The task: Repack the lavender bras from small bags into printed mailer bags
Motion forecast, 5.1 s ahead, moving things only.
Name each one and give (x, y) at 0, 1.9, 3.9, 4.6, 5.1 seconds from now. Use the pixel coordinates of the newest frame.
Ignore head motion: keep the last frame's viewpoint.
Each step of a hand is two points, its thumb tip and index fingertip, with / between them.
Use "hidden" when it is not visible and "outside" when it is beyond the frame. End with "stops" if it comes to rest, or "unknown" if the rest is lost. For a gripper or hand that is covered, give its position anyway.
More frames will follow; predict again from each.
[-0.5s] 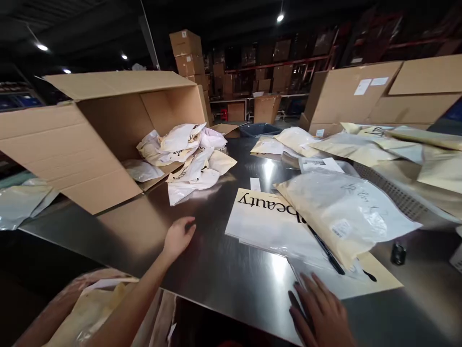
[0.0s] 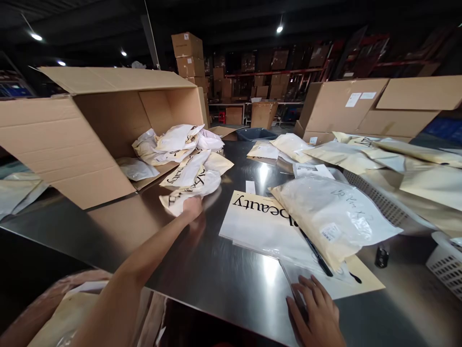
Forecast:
cream and white plastic mailer bag: hidden (243, 274) (255, 273) (231, 268) (230, 274)
right hand: (289, 297)/(291, 288) (314, 299)/(298, 293) unknown

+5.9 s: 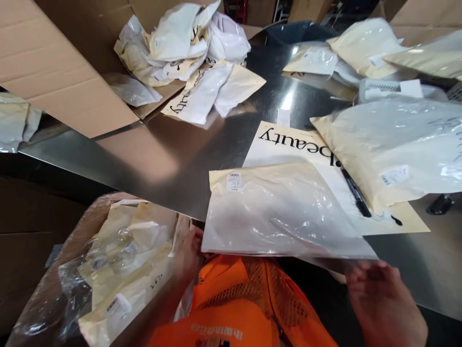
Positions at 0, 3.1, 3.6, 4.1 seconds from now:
cream and white printed mailer bag: (196, 93) (196, 93) (193, 90) (64, 107)
left hand: (197, 224)/(206, 242) (149, 130)/(143, 123) (207, 106)/(202, 101) outside
right hand: (384, 260)/(367, 276) (274, 227)/(274, 225) unknown

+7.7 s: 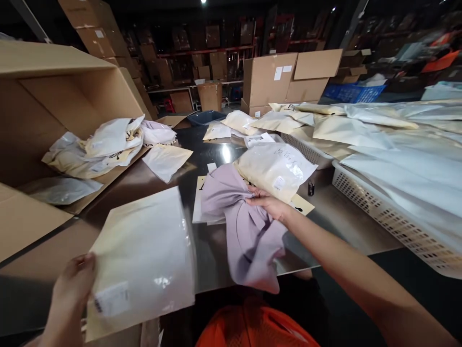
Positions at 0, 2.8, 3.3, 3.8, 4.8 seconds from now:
cream and white printed mailer bag: (142, 260) (135, 247) (135, 247) (135, 247) (112, 275)
lavender bra: (242, 220) (248, 245) (243, 249) (253, 234) (293, 193)
left hand: (102, 245)/(94, 260) (120, 305)/(108, 310) (130, 289)/(113, 285) (219, 250)/(220, 237) (170, 259)/(157, 253)

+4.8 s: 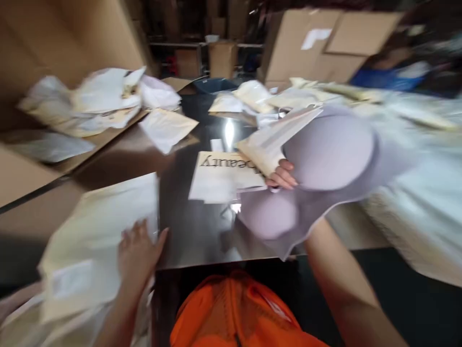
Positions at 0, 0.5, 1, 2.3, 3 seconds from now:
cream and white printed mailer bag: (101, 243) (159, 222) (212, 202) (211, 206) (227, 204)
lavender bra: (307, 183) (325, 185) (261, 265) (235, 202) (231, 204)
right hand: (256, 164)/(248, 181) (324, 150)/(287, 167) (263, 246)/(267, 231) (234, 213)/(234, 214) (243, 198)/(235, 206)

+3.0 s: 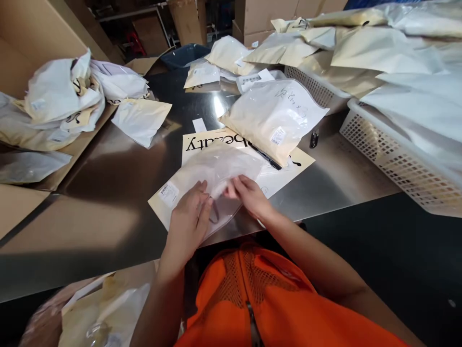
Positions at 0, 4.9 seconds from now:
cream and white plastic bag: (141, 120) (213, 178)
left hand: (210, 203)/(211, 201) (246, 218)/(244, 227)
right hand: (233, 175)/(226, 186) (259, 209)/(264, 229)

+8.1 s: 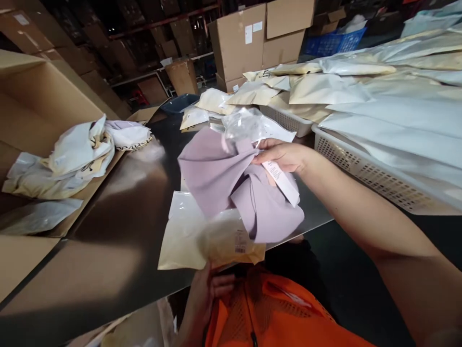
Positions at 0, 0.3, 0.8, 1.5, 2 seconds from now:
cream and white plastic bag: (209, 236) (178, 237) stops
lavender bra: (242, 183) (231, 232) (225, 223) (217, 227) (214, 222)
clear plastic bra cup insert: (244, 127) (205, 204) (201, 177) (63, 294) hidden
left hand: (214, 254)/(220, 259) (209, 272)/(211, 278) (211, 245)/(210, 233) (74, 301)/(84, 308) (198, 261)/(185, 246)
right hand: (251, 166)/(246, 158) (224, 205)/(216, 192) (207, 161)/(210, 161) (216, 197)/(220, 185) (209, 242)/(207, 242)

